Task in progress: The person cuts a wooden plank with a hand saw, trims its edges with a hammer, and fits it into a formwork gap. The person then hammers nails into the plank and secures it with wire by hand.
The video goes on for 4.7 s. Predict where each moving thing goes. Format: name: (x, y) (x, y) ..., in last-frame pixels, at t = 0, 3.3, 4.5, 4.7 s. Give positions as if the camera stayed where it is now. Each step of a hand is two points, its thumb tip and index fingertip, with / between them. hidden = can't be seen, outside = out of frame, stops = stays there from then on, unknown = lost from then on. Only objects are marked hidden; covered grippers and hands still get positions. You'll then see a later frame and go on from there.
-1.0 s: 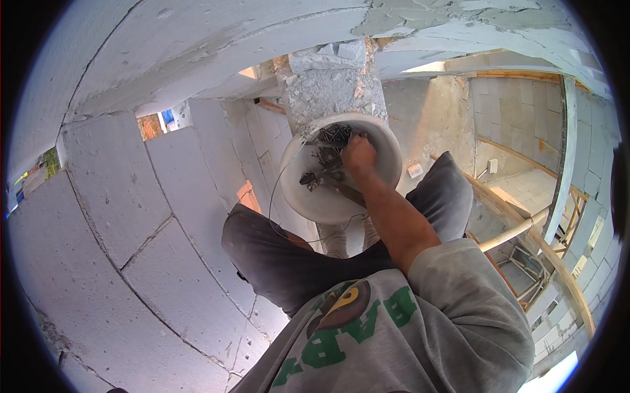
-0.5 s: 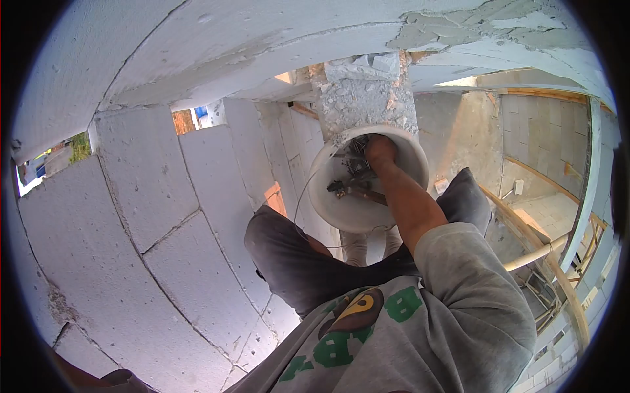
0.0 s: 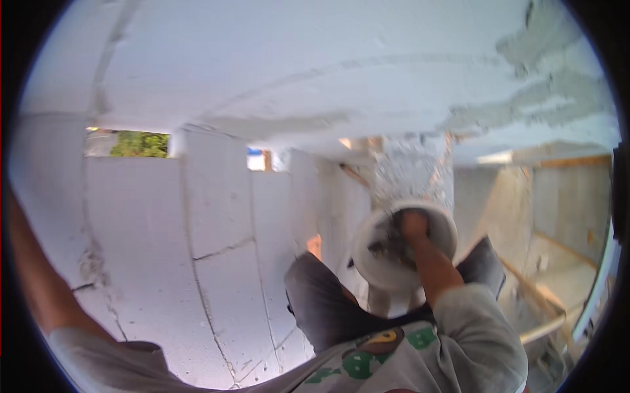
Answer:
claw hammer with wooden handle: (396, 255) (400, 225) hidden hidden
right hand: (401, 222)/(404, 220) (439, 257)/(440, 216) unknown

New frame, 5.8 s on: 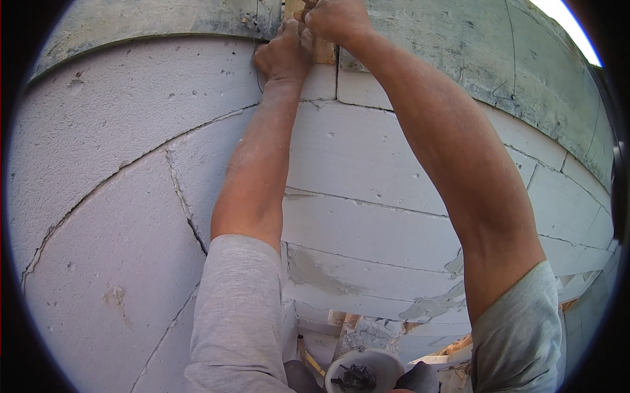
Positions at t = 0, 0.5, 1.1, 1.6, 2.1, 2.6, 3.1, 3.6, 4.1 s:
claw hammer with wooden handle: hidden outside outside (312, 11) (308, 7) outside outside (297, 10) (314, 20)
right hand: (308, 12)/(312, 11) (285, 22)/(304, 18) (323, 33)/(353, 29) (330, 33)/(359, 33) (335, 40)/(357, 41) (326, 36)/(354, 38) (321, 35)/(343, 28) (321, 35)/(348, 38) (329, 49)/(354, 50)

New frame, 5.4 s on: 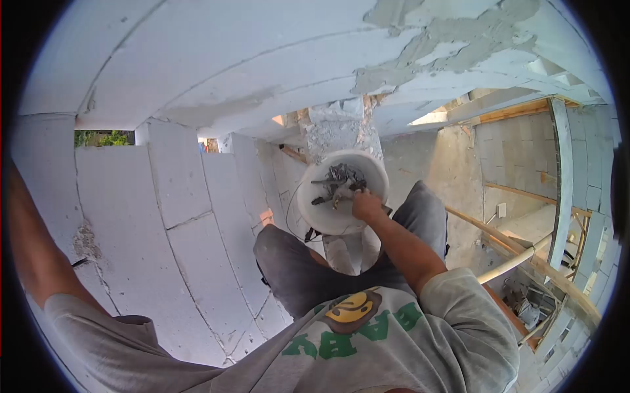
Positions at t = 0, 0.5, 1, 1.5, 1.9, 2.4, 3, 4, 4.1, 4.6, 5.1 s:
claw hammer with wooden handle: (352, 195) (357, 203) (362, 209) stops
right hand: (357, 202)/(358, 195) (379, 212)/(385, 201) unknown

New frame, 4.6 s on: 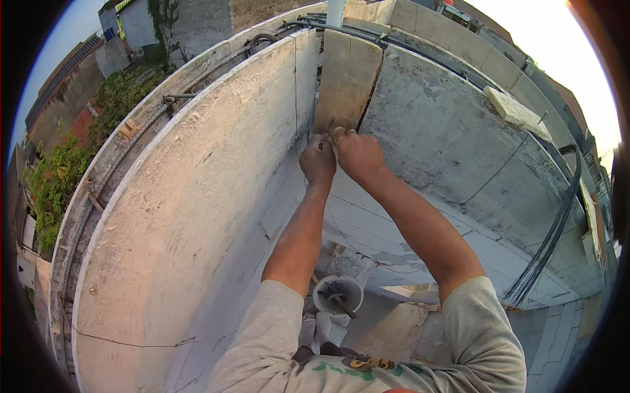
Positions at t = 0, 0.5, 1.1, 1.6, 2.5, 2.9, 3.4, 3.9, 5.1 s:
single strand of thin tie wire: (330, 140) (340, 145) (332, 139) (336, 143) (368, 39) (355, 53) (352, 54) (348, 54) (375, 23)
left hand: (327, 139)/(324, 135) (332, 137)/(329, 136) (320, 121)/(316, 117) (332, 140)/(323, 144) (356, 38)/(360, 34) outside outside outside (367, 19)/(371, 20)
right hand: (343, 145)/(340, 135) (354, 152)/(342, 132) (348, 160)/(339, 137) (353, 159)/(342, 137) outside (379, 18)/(379, 18) (382, 17)/(385, 16) (380, 17)/(388, 13) (390, 25)/(384, 24)

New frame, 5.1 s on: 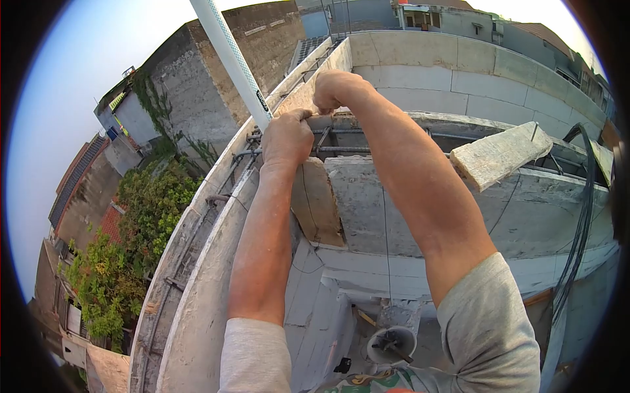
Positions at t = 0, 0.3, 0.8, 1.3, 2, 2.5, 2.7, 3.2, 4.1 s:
left hand: (301, 121)/(308, 115) (297, 119)/(295, 107) (293, 121)/(291, 104) (294, 123)/(292, 105) (297, 121)/(299, 109) (304, 121)/(307, 112) (312, 116)/(311, 108) (312, 110)/(308, 104) (315, 107)/(305, 106)
right hand: (331, 108)/(327, 106) (325, 114)/(322, 112) (321, 114)/(321, 111) (312, 118)/(313, 125) (312, 103)/(324, 108) (321, 106)/(323, 109) (324, 103)/(330, 106) (326, 100)/(331, 97) (335, 94)/(334, 90)

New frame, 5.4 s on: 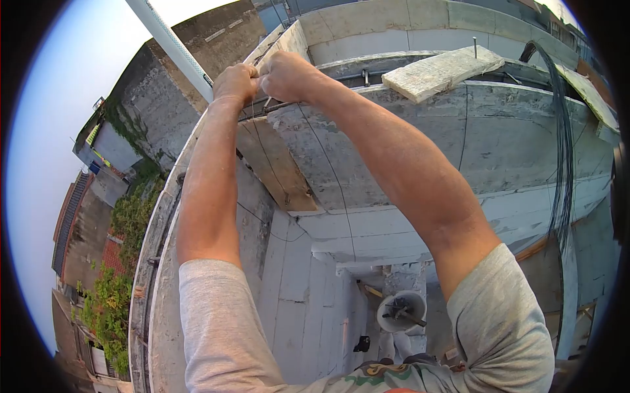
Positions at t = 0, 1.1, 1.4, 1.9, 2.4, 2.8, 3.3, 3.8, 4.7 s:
single strand of thin tie wire: (254, 110) (262, 113) (303, 117) (297, 121) (296, 130) (292, 127) (310, 129) (276, 131) (281, 185)
left hand: (255, 80)/(256, 79) (259, 78)/(251, 80) (263, 80)/(251, 84) (258, 86)/(244, 86) (257, 87)/(250, 83) (244, 90)/(246, 88) (255, 72)/(243, 57) (263, 129)/(244, 105) (314, 223)/(289, 211)
right hand: (263, 87)/(268, 87) (261, 72)/(260, 69) (266, 68)/(264, 68) (267, 60)/(270, 59) (279, 62)/(286, 61) (280, 66)/(291, 62) (282, 58)/(289, 57) (284, 149)/(279, 130) (440, 317)/(442, 317)

